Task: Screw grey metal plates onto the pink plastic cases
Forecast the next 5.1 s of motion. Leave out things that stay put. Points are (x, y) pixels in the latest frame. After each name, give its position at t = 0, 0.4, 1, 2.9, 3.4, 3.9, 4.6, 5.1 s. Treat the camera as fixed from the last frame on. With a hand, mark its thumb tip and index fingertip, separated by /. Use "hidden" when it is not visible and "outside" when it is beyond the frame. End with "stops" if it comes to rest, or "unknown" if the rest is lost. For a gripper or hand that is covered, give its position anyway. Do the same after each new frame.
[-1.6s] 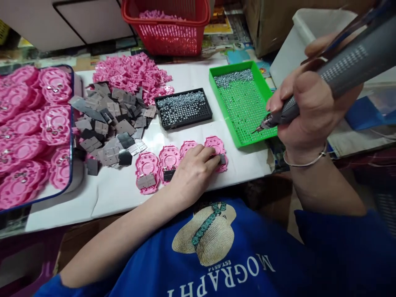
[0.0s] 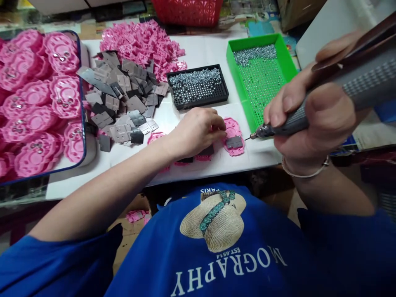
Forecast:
grey electric screwdriver: (343, 92) (371, 69) outside hidden hidden hidden (348, 104) (343, 99)
left hand: (224, 132)/(225, 133) (230, 138)/(228, 138) (234, 143)/(225, 145) (245, 144)/(246, 146) (244, 147)/(262, 126) (245, 146)/(262, 125) (233, 140)/(234, 140) (231, 141)/(234, 144)

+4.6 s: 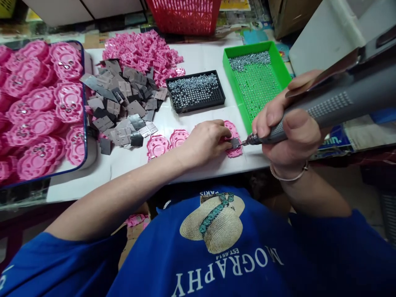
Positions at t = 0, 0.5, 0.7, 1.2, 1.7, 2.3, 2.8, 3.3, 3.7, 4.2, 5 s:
grey electric screwdriver: (328, 107) (324, 103) (323, 101) outside (378, 65) (370, 72) (378, 66) (310, 101) (287, 111) (292, 112) (391, 39)
left hand: (230, 142)/(231, 142) (228, 143)/(231, 146) (228, 143)/(231, 148) (229, 140)/(228, 144) (234, 180)/(245, 164) (235, 180)/(239, 163) (238, 177)/(239, 162) (239, 180)/(238, 164) (238, 179)/(238, 164) (238, 180)/(240, 159) (235, 175)/(238, 157)

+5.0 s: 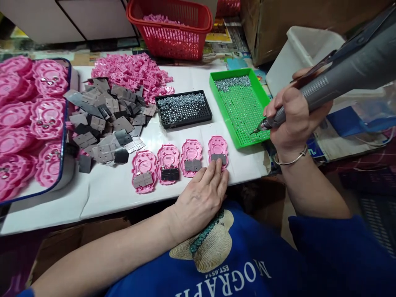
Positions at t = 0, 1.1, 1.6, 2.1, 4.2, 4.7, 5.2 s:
grey electric screwdriver: (331, 81) (305, 91) (247, 124) (244, 123) hidden hidden (336, 73)
left hand: (223, 190)/(226, 171) (224, 192)/(226, 171) (222, 188)/(227, 170) (223, 187)/(226, 171) (193, 171)/(196, 167) stops
right hand: (286, 91)/(292, 79) (288, 82)/(299, 67) (219, 133)/(231, 107) (213, 136)/(226, 109) unknown

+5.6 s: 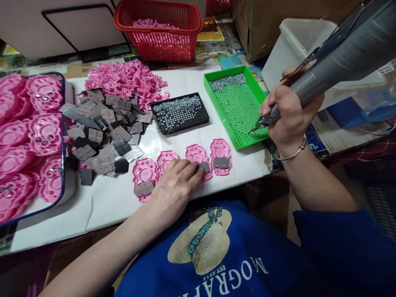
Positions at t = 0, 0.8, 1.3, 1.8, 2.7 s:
grey electric screwdriver: (325, 70) (272, 107) (232, 135) (265, 121) (313, 100)
pink plastic case: (198, 162) (191, 166) (185, 167) (188, 165) (196, 158)

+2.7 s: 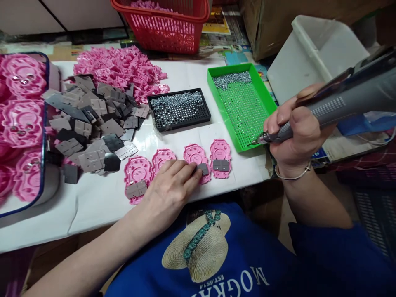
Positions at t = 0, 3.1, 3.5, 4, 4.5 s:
grey electric screwdriver: (334, 106) (252, 138) (254, 139) (272, 142) (263, 142)
right hand: (292, 109)/(302, 94) (193, 159)/(207, 110) (180, 185)/(191, 112) (231, 148)/(247, 106) (224, 150)/(240, 111)

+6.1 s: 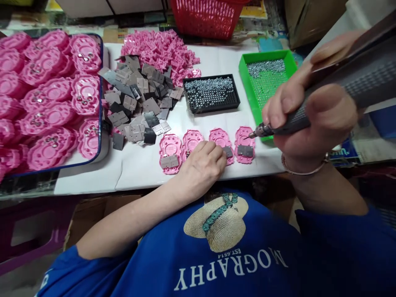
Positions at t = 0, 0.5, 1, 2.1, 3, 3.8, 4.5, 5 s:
grey electric screwdriver: (337, 93) outside outside (309, 121) outside outside (344, 90) (294, 122)
left hand: (222, 160)/(222, 157) (222, 157)/(226, 154) (223, 155)/(226, 156) (218, 153)/(226, 148) (224, 156)/(227, 157) (222, 156)/(225, 159) stops
right hand: (305, 97)/(320, 56) (334, 63)/(351, 49) (327, 67)/(338, 57) (273, 127)/(286, 89) (358, 56)/(378, 31) (331, 68)/(341, 59) unknown

